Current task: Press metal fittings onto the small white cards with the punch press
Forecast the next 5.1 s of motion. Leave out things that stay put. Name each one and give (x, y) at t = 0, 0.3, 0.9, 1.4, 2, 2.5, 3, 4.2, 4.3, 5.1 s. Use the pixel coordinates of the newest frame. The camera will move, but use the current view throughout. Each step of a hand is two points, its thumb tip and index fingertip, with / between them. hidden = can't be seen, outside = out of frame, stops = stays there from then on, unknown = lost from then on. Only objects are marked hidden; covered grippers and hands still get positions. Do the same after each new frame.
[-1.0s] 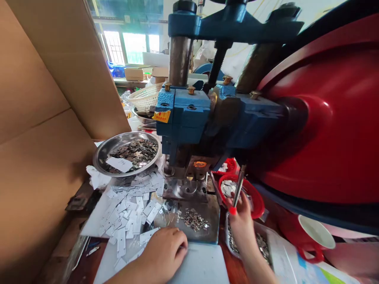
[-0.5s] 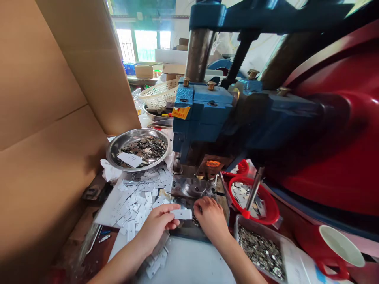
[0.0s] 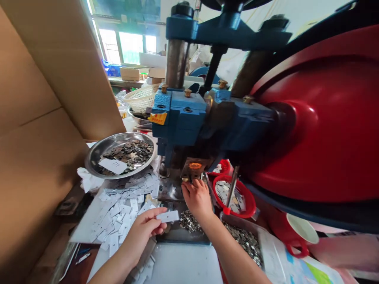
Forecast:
small white card: (168, 216) (172, 211) (178, 215) (181, 212) (182, 205) (182, 180) (183, 184) (180, 185) (180, 184) (183, 184)
left hand: (162, 219)/(166, 209) (167, 215)/(169, 206) (174, 219)/(173, 200) (174, 216)/(179, 212) (177, 206)/(182, 204) (179, 182)/(183, 175) (166, 204)/(170, 204) (171, 190)/(174, 191) (171, 188)/(174, 188) (176, 180)/(178, 179)
right hand: (185, 185)/(183, 185) (188, 198)/(184, 190) (193, 221)/(184, 218) (190, 219)/(184, 214) (189, 206)/(183, 205) (188, 180)/(186, 176) (203, 196)/(200, 195) (185, 183)/(184, 184) (184, 186)/(182, 184) (186, 190)/(183, 184)

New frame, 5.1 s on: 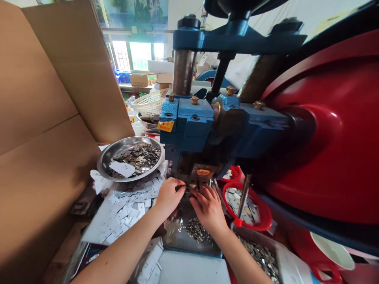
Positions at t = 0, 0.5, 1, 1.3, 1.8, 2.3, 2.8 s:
left hand: (183, 186)/(185, 185) (183, 186)/(186, 185) (183, 186)/(185, 183) (176, 192)/(179, 190) (180, 201)/(183, 194) (156, 211)/(161, 206) (151, 231)/(154, 224)
right hand: (192, 197)/(190, 190) (191, 197)/(190, 191) (199, 198)/(196, 191) (243, 223)/(229, 217) (247, 227)/(231, 222) (236, 215)/(225, 212) (203, 189)/(200, 192)

